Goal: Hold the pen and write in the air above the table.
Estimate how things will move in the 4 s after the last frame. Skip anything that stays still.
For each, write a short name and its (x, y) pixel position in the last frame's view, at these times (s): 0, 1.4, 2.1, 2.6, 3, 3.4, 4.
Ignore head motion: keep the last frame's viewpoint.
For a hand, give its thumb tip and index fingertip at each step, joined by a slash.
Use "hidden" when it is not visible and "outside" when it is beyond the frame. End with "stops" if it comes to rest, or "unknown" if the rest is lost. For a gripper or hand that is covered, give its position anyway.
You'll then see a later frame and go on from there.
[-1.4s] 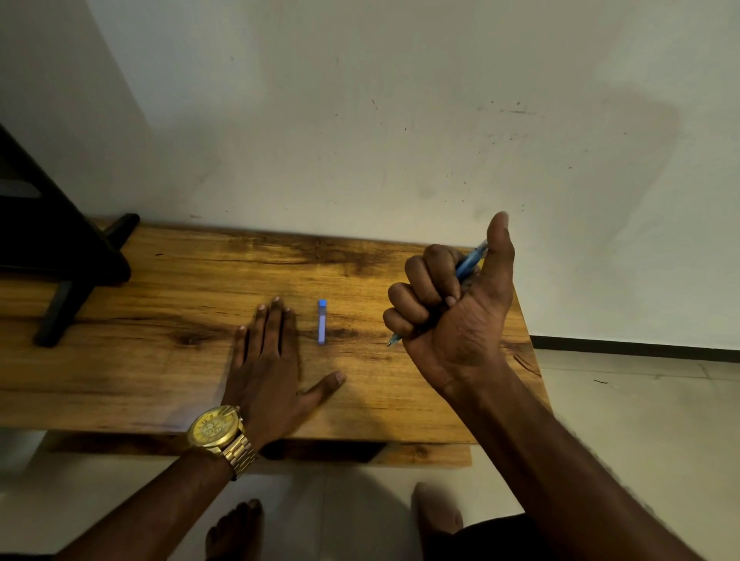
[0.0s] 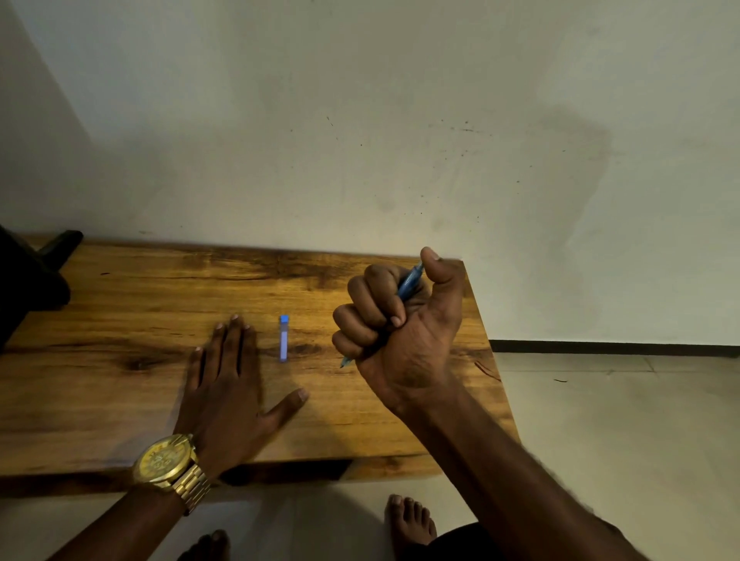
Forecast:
blue mechanical pencil: (385, 312) (392, 310) (395, 310) (392, 312) (396, 310) (396, 310) (404, 305)
right hand: (412, 250)/(400, 316) (435, 254)/(417, 311) (435, 253)/(420, 308) (428, 249)/(417, 306) (430, 249)/(420, 304) (429, 248)/(418, 305) (447, 250)/(429, 302)

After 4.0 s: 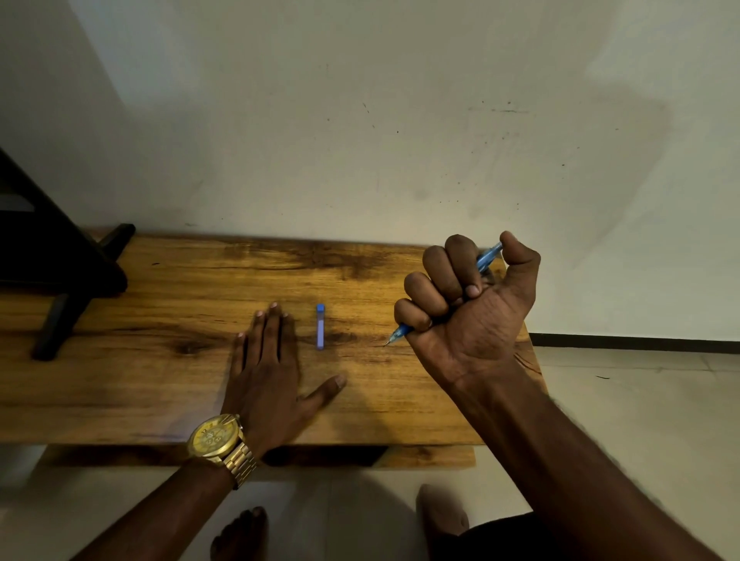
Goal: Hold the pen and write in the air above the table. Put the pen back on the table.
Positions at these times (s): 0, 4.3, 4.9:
blue mechanical pencil: (445, 293) (464, 290) (439, 312)
left hand: (342, 375)/(286, 309) (331, 338)/(327, 338) (353, 359)/(333, 351)
right hand: (490, 236)/(472, 290) (520, 244)/(495, 289) (480, 266)/(472, 305)

